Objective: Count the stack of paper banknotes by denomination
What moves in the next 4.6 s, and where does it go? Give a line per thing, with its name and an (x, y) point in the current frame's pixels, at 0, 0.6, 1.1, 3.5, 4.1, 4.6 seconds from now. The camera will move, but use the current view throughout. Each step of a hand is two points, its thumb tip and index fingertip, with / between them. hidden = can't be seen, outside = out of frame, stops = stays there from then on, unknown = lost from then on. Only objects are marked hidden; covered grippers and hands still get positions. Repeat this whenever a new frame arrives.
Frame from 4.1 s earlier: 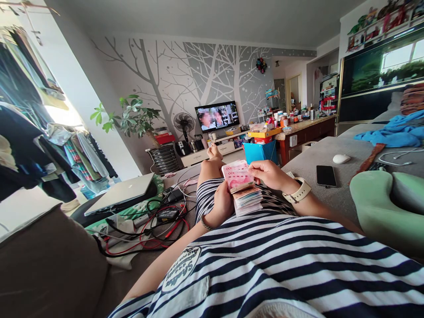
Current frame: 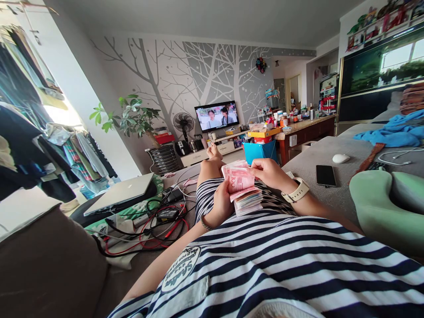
left hand: (233, 180)/(234, 187) (237, 188)/(234, 189) (235, 188)/(234, 189) (232, 184)/(233, 190) (234, 189)/(234, 190) (234, 189)/(234, 190)

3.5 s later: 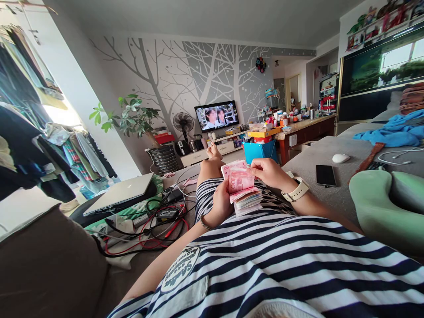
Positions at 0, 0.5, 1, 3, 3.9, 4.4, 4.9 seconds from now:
left hand: (232, 184)/(233, 190) (233, 188)/(233, 190) (234, 189)/(234, 190) (231, 179)/(231, 189) (237, 186)/(235, 189) (231, 175)/(233, 186) (229, 180)/(232, 188)
right hand: (245, 170)/(255, 175) (244, 176)/(251, 180) (244, 178)/(252, 179) (244, 172)/(255, 176) (244, 180)/(251, 184) (243, 171)/(257, 178) (244, 169)/(256, 175)

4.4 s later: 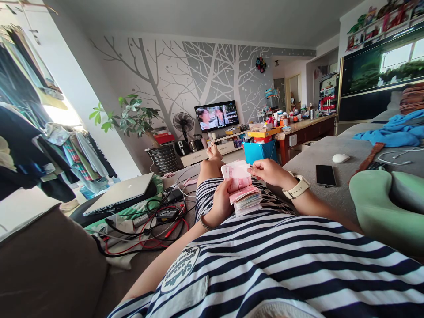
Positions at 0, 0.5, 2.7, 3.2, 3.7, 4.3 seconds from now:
left hand: (231, 175)/(233, 186) (229, 180)/(232, 188) (231, 183)/(235, 189) (234, 188)/(235, 190) (233, 189)/(234, 191) (227, 179)/(231, 186)
right hand: (243, 171)/(257, 178) (244, 169)/(256, 175) (245, 171)/(254, 178) (245, 174)/(250, 180) (245, 175)/(250, 180) (244, 175)/(251, 184)

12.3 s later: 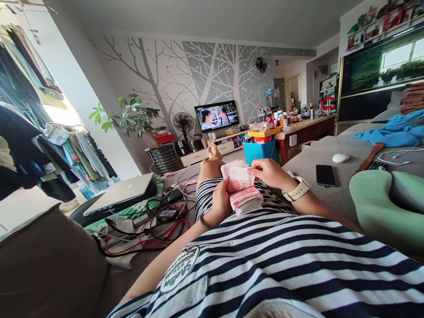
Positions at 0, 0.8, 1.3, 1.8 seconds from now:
left hand: (229, 180)/(230, 188) (230, 183)/(232, 190) (237, 180)/(236, 181) (229, 183)/(232, 191)
right hand: (246, 171)/(256, 177) (243, 183)/(252, 185) (243, 169)/(258, 176) (245, 175)/(253, 180)

